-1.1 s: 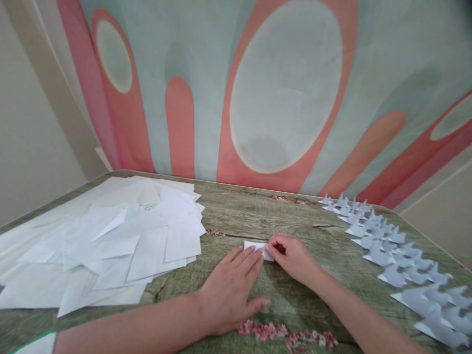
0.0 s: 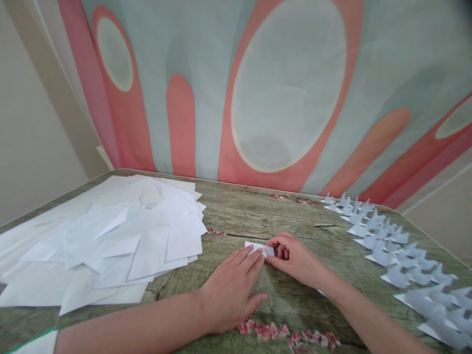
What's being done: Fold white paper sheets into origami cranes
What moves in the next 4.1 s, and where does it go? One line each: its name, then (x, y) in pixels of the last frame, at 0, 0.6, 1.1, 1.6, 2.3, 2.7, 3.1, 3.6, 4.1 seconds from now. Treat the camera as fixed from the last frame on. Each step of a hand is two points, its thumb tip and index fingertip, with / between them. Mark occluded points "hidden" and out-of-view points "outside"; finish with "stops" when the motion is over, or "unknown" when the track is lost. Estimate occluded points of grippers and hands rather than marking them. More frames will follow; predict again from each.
left hand: (269, 299)/(267, 259) (269, 299)/(268, 259) (268, 299)/(267, 260) (269, 299)/(267, 260) (267, 295)/(267, 259) (248, 268)/(255, 264) (248, 271)/(254, 267) (252, 272)/(258, 267) (250, 256)/(259, 254)
right hand: (268, 257)/(268, 251) (269, 259)/(269, 252) (273, 261)/(272, 251) (272, 262)/(259, 248) (272, 260)/(265, 250) (270, 261)/(266, 252) (266, 262)/(265, 253) (266, 269)/(267, 260) (271, 262)/(260, 257)

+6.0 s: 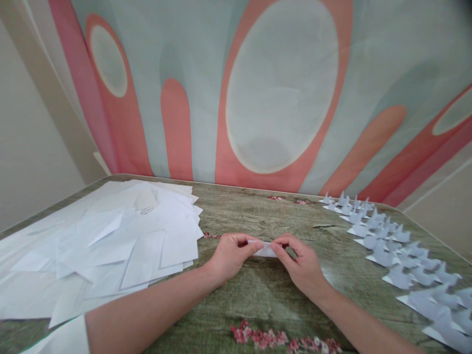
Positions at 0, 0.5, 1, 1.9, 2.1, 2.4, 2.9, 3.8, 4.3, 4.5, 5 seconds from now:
left hand: (263, 245)/(264, 249) (263, 245)/(265, 247) (265, 244)/(264, 248) (266, 248)/(266, 251) (268, 250)/(267, 252) (270, 255)/(267, 257) (267, 259)/(262, 265) (267, 246)/(268, 261) (275, 252)/(275, 253) (277, 253)/(276, 256) (265, 244)/(264, 249)

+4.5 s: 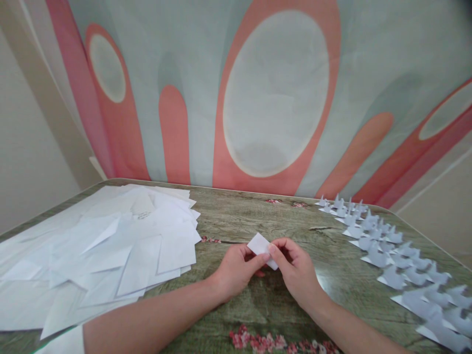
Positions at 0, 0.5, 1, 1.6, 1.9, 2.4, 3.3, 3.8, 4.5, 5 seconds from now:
small folded white paper: (262, 248) (262, 245) (265, 242) (268, 240) (267, 240) (270, 247) (261, 251) (261, 255) (266, 252) (265, 252)
left hand: (274, 256)/(273, 260) (263, 248)/(262, 252) (266, 251)/(262, 268) (267, 254)/(263, 270) (262, 251)/(262, 267) (264, 253)/(264, 261) (258, 246)/(259, 241) (262, 247)/(264, 244) (266, 254)/(265, 247) (267, 256)/(264, 247)
right hand: (271, 247)/(271, 254) (269, 248)/(269, 255) (271, 246)/(272, 253) (275, 243)/(273, 251) (273, 245)/(273, 255) (276, 241)/(275, 248) (276, 247)/(274, 239) (272, 253)/(268, 248) stops

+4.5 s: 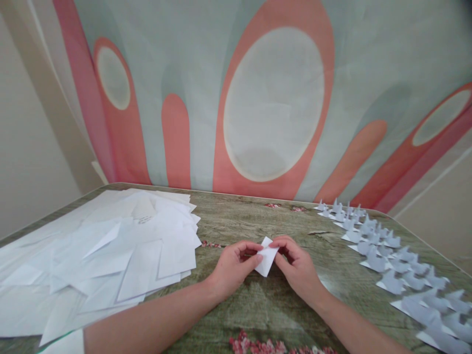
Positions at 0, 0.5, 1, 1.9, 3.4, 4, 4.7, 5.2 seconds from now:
small folded white paper: (266, 257) (265, 257) (264, 257) (264, 256) (262, 262) (264, 263) (264, 266) (265, 268)
right hand: (274, 253)/(272, 251) (271, 255)/(270, 251) (273, 254)/(268, 251) (274, 257)/(270, 254) (272, 259)/(267, 259) (273, 259)/(273, 262) (270, 257)/(269, 261) (269, 256)/(267, 261)

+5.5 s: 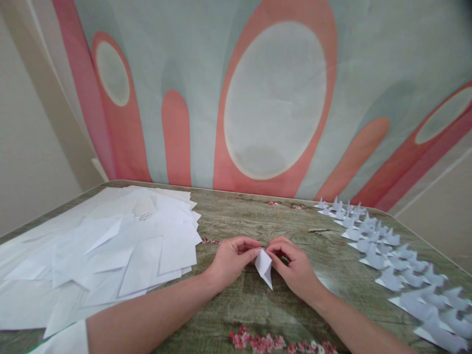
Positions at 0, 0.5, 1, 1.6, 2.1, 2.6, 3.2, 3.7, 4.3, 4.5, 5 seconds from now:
small folded white paper: (263, 265) (262, 269) (262, 270) (262, 265) (264, 266) (264, 264) (267, 261) (266, 260) (265, 244) (264, 244) (265, 248)
left hand: (263, 253)/(261, 248) (264, 254)/(263, 250) (264, 254)/(262, 250) (262, 250)/(260, 247) (264, 251)/(260, 249) (265, 254)/(264, 251) (266, 254)/(267, 259) (265, 252)/(266, 261) (262, 257)/(264, 240) (260, 255)/(264, 237) (260, 257)/(267, 243)
right hand: (269, 254)/(267, 257) (268, 258)/(267, 260) (268, 258)/(266, 260) (268, 262)/(265, 253) (267, 257)/(266, 260) (269, 254)/(270, 260) (271, 252)/(272, 260) (273, 249)/(272, 260) (275, 245)/(271, 246) (275, 246)/(273, 248) (271, 248)/(269, 250)

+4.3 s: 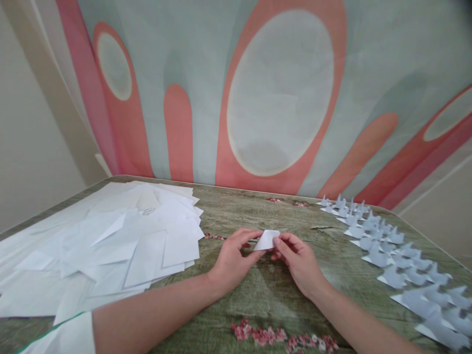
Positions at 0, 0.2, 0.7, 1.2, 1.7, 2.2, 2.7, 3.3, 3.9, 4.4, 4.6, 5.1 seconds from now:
small folded white paper: (267, 240) (266, 240) (267, 244) (267, 249) (266, 249) (265, 247) (266, 248) (264, 249) (264, 254) stops
left hand: (264, 253)/(266, 236) (262, 250)/(267, 233) (262, 253)/(270, 238) (260, 256)/(271, 244) (260, 257)/(270, 243) (263, 257)/(270, 241) (264, 253)/(269, 245) (262, 249)/(264, 249) (262, 249)/(263, 252) stops
right hand: (277, 241)/(273, 242) (277, 242)/(275, 243) (274, 244)/(271, 245) (274, 246)/(270, 248) (276, 245)/(269, 246) (275, 243)/(273, 245) (274, 246)/(273, 249) (271, 251)/(269, 254) (270, 252)/(265, 253) stops

